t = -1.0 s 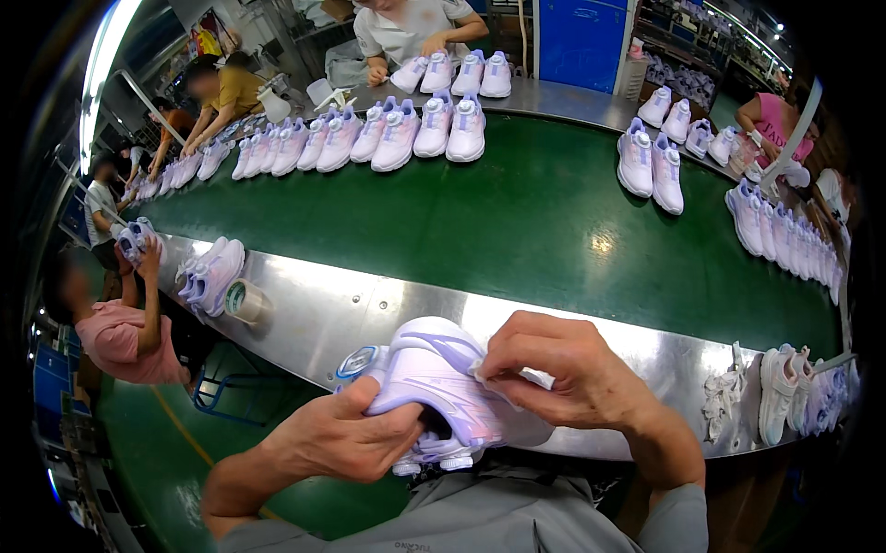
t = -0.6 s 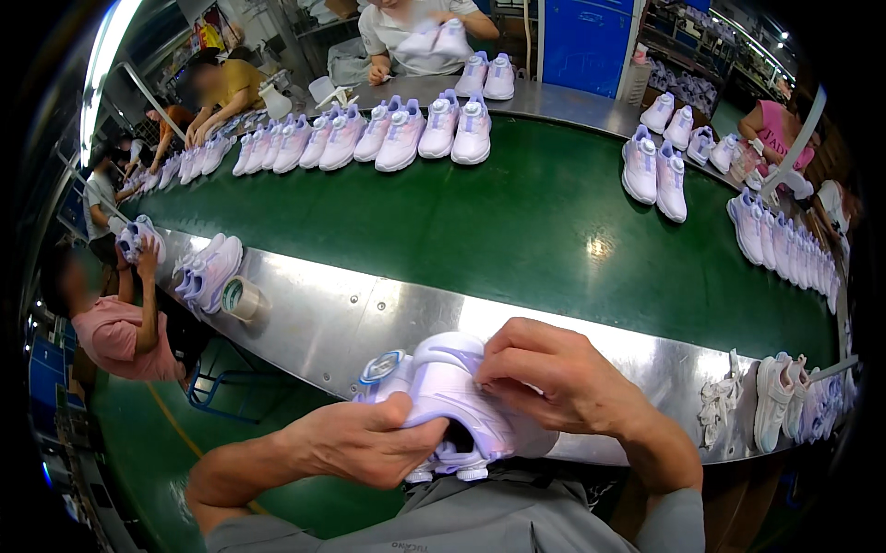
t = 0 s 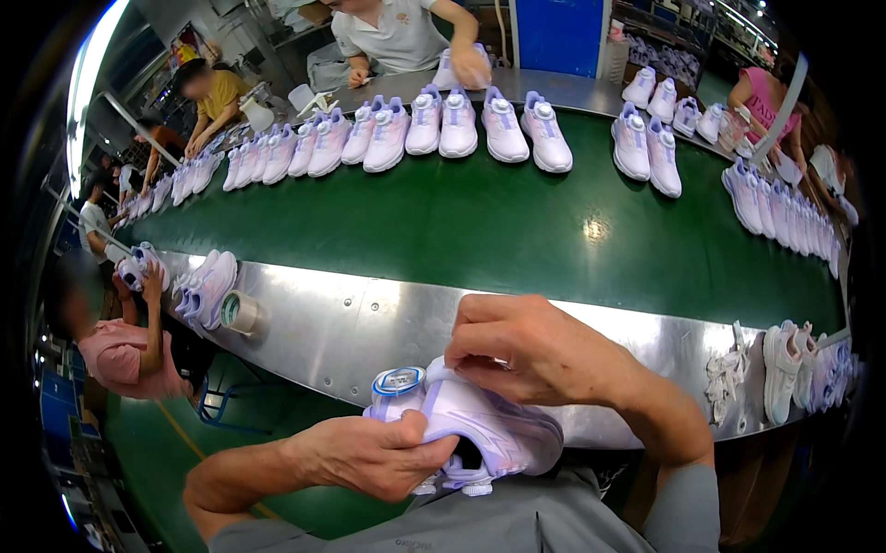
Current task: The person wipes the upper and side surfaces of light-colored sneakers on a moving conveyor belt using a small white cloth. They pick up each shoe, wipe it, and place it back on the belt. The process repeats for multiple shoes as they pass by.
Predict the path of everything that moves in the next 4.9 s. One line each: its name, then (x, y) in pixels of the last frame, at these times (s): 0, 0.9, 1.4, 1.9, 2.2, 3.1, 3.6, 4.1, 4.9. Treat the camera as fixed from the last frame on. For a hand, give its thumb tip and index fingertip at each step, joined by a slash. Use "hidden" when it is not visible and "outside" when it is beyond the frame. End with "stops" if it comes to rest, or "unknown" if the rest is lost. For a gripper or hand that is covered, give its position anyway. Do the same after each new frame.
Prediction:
pair of pink and lavender sneakers: (464, 422) (451, 397) (460, 375) (639, 217) (722, 183) (740, 175) stops
pair of pink and lavender sneakers: (647, 152) (647, 152) (647, 152) (647, 152) (643, 154) (632, 162) (638, 176) (638, 231) (675, 229)
small white cloth: (454, 368) (505, 375) (572, 381) (620, 318) (599, 318) (595, 332) (590, 344) (598, 341) (598, 340)
left hand: (407, 453)/(417, 440) (400, 415)/(414, 412) (393, 388)/(411, 381) (586, 188)/(597, 175) (707, 139)/(721, 146) (677, 143)/(647, 121) (689, 160)/(659, 138) (673, 188)/(647, 192) (681, 190)/(687, 187)
right hand: (471, 370)/(466, 360) (516, 380)/(514, 372) (563, 391)/(563, 384) (618, 301)/(610, 295) (596, 305)/(589, 300) (591, 321)/(585, 321) (586, 335)/(579, 334) (594, 332)/(587, 327) (595, 331)/(587, 327)

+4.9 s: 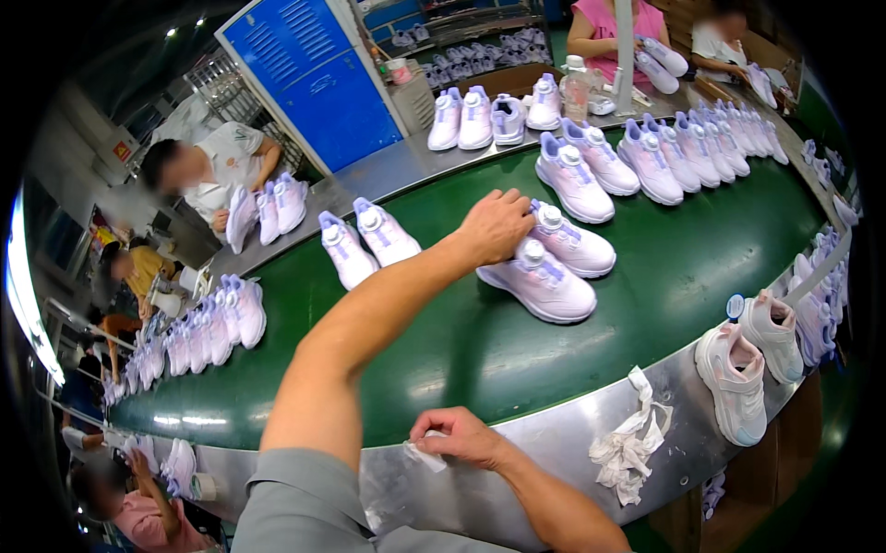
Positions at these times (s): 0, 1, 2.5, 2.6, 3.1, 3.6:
pair of pink and lavender sneakers: (551, 263) (290, 479) (281, 453) (282, 453) (282, 445) (274, 440)
small white cloth: (426, 451) (380, 514) (271, 519) (267, 513) (264, 513) (275, 526)
left hand: (513, 234)/(520, 227) (271, 510)/(264, 508) (254, 517)/(254, 505) (254, 517)/(254, 506) (255, 512)/(255, 501) (253, 503)/(254, 493)
right hand: (416, 446)/(412, 442) (375, 518)/(370, 508) (276, 521)/(268, 515) (273, 518)/(263, 511) (272, 518)/(261, 514) (283, 528)/(267, 524)

